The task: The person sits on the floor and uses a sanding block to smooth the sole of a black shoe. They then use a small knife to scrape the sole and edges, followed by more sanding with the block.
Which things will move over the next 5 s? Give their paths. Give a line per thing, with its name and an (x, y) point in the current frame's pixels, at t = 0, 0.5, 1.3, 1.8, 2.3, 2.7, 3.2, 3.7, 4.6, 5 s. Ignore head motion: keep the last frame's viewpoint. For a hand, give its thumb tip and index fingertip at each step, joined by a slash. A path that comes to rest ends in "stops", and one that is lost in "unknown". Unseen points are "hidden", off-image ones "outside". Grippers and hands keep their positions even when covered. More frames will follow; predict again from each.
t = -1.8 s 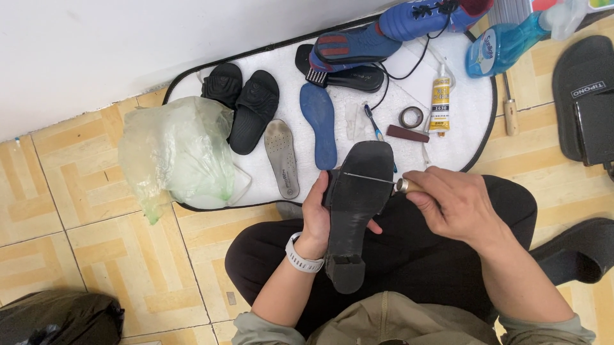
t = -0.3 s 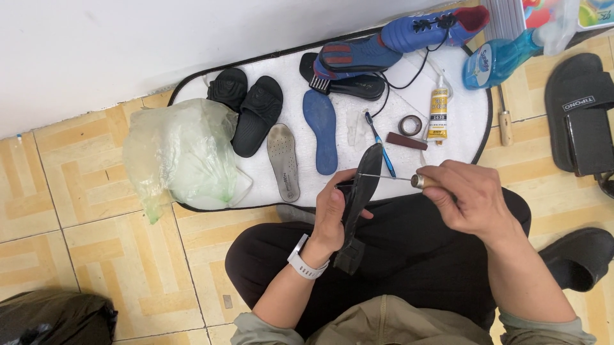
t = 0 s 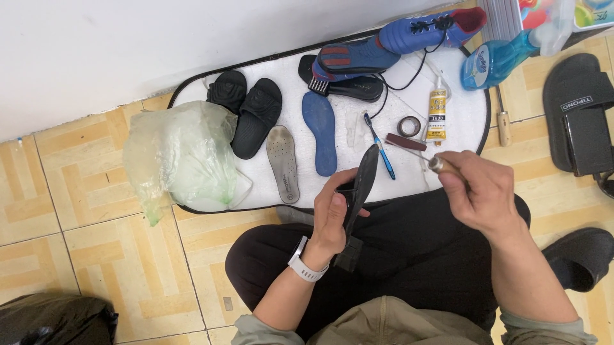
black heeled sandal with studded strap: (356, 203) (352, 190) (357, 189) (354, 188) (353, 187) (355, 187) (355, 190) (354, 191) stops
awl with wooden handle: (436, 165) (415, 204) (401, 216) (400, 239) (396, 239) (396, 239) (394, 242) (393, 244) (388, 248) (385, 248)
left hand: (338, 194)/(360, 170) (341, 195)/(352, 166) (358, 210)/(342, 158) (352, 208)/(340, 162) (350, 206)/(341, 164) (353, 205)/(344, 163) (351, 207)/(344, 165) stops
right hand: (443, 174)/(438, 156) (425, 201)/(403, 197) (395, 204)/(371, 181) (389, 214)/(364, 186) (386, 213)/(363, 184) (386, 211)/(363, 184) (382, 213)/(360, 184) (380, 215)/(358, 185) stops

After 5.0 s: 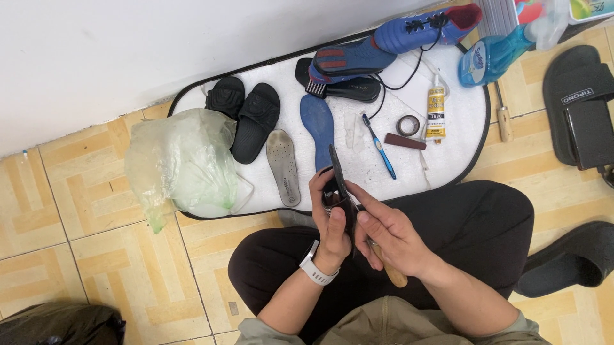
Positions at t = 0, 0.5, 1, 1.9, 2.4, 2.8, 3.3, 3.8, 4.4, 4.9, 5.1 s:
awl with wooden handle: (375, 248) (376, 248) (380, 251) (376, 246) (376, 245) (377, 244) (379, 238) (390, 219) (391, 194) (398, 195) (396, 192)
left hand: (336, 211)/(331, 171) (337, 210)/(332, 171) (340, 210)/(328, 168) (341, 206)/(332, 170) (342, 207)/(331, 170) (346, 206)/(333, 168) (345, 208)/(336, 171) (349, 210)/(338, 172) (366, 203)/(340, 171) stops
right hand: (365, 215)/(345, 187) (366, 215)/(346, 188) (366, 215)/(344, 188) (364, 211)/(346, 183) (364, 211)/(347, 184) (365, 209)/(348, 185) (368, 206)/(350, 184) (371, 197)/(364, 178) (372, 177)/(374, 178) (373, 185)/(372, 180) (373, 183)/(372, 183)

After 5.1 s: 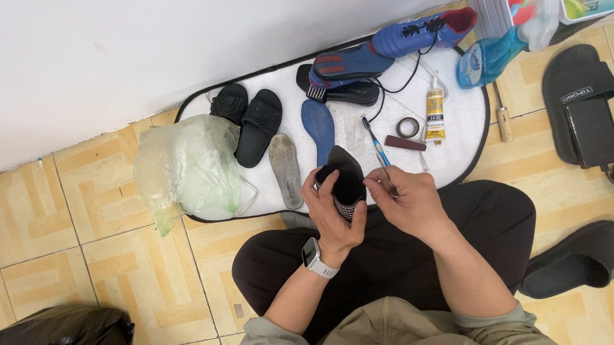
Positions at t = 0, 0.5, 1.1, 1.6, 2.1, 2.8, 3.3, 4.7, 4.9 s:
black heeled sandal with studded strap: (346, 189) (352, 194) (354, 190) (358, 192) (363, 192) (349, 193) (349, 197) stops
awl with wooden handle: (393, 190) (412, 175) (400, 188) (415, 174) (410, 171) (389, 223) (394, 220) (390, 241) (389, 241)
left hand: (365, 203)/(338, 171) (352, 204)/(347, 172) (369, 209)/(346, 173) (368, 211)/(350, 175) (382, 211)/(358, 175) (346, 201)/(345, 171) (337, 204)/(346, 175) (340, 210)/(344, 179) (341, 209)/(344, 178)
right hand: (370, 181)/(370, 181) (395, 161)/(394, 171) (375, 175)/(376, 178) (394, 158)/(391, 173) (386, 160)/(386, 168) (381, 205)/(360, 183) (379, 205)/(360, 192) (370, 212)/(356, 203) (368, 211)/(355, 202)

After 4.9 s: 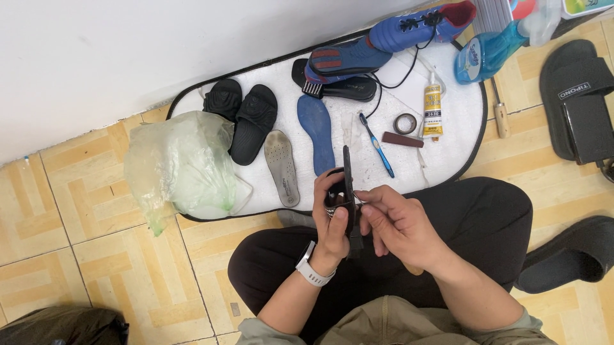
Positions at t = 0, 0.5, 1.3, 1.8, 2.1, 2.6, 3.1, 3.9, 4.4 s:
left hand: (341, 207)/(343, 175) (342, 208)/(339, 172) (357, 217)/(338, 174) (353, 212)/(337, 170) (354, 212)/(336, 170) (355, 215)/(334, 171) (352, 210)/(335, 169) (352, 209)/(334, 168) (356, 213)/(335, 172)

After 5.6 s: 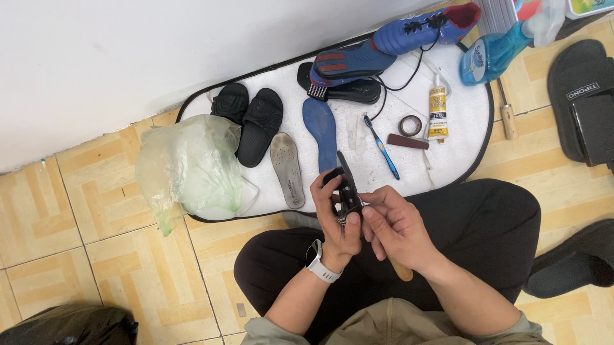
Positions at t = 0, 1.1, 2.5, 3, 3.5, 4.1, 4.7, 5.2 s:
black heeled sandal with studded strap: (346, 196) (347, 196) (336, 192) (344, 191) (348, 195) (352, 195) (356, 197) (358, 200)
awl with wooden handle: (384, 244) (385, 241) (438, 133) stops
reddish-brown sanding block: (408, 142) (408, 142) (404, 141) (391, 168) (362, 167) (372, 166) (372, 168) (390, 156)
left hand: (355, 216)/(337, 175) (355, 212)/(336, 173) (330, 192)/(330, 169) (337, 191)/(339, 166) (346, 204)/(346, 174) (349, 205)/(351, 174) (351, 207)/(355, 178) (354, 211)/(358, 179)
right hand: (369, 212)/(357, 202) (372, 202)/(361, 193) (410, 148)/(415, 141) (398, 170)/(388, 172) (364, 185)/(363, 181) (371, 177)/(369, 177) (364, 183)/(368, 187) (383, 166)/(384, 170)

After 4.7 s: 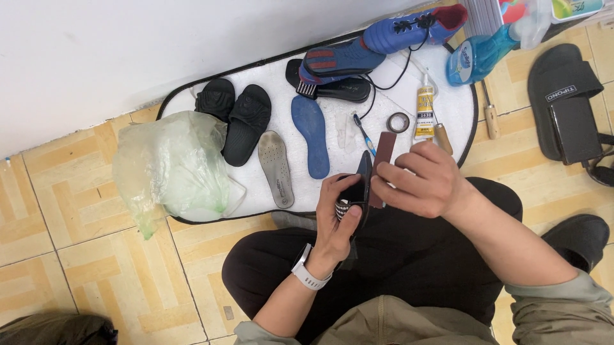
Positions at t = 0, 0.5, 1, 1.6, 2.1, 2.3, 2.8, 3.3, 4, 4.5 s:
black heeled sandal with studded strap: (358, 196) (360, 200) (361, 202) (361, 203) (362, 205) stops
reddish-brown sanding block: (382, 167) (399, 155) (389, 166) (387, 170) (386, 184) (385, 191) (390, 185) (388, 188) (390, 200) (391, 179)
left hand: (354, 206)/(356, 176) (357, 210)/(359, 178) (357, 210)/(361, 180) (358, 210)/(360, 179) (360, 210)/(364, 180) (363, 212)/(366, 181) stops
right hand: (368, 182)/(371, 186) (387, 165)/(387, 169) (373, 184)/(376, 188) (370, 190)/(374, 190) (373, 199)/(377, 199) (373, 208)/(374, 207) (377, 194)/(382, 196) (379, 201)/(377, 205) (385, 210)/(383, 214) (381, 192)/(382, 194)

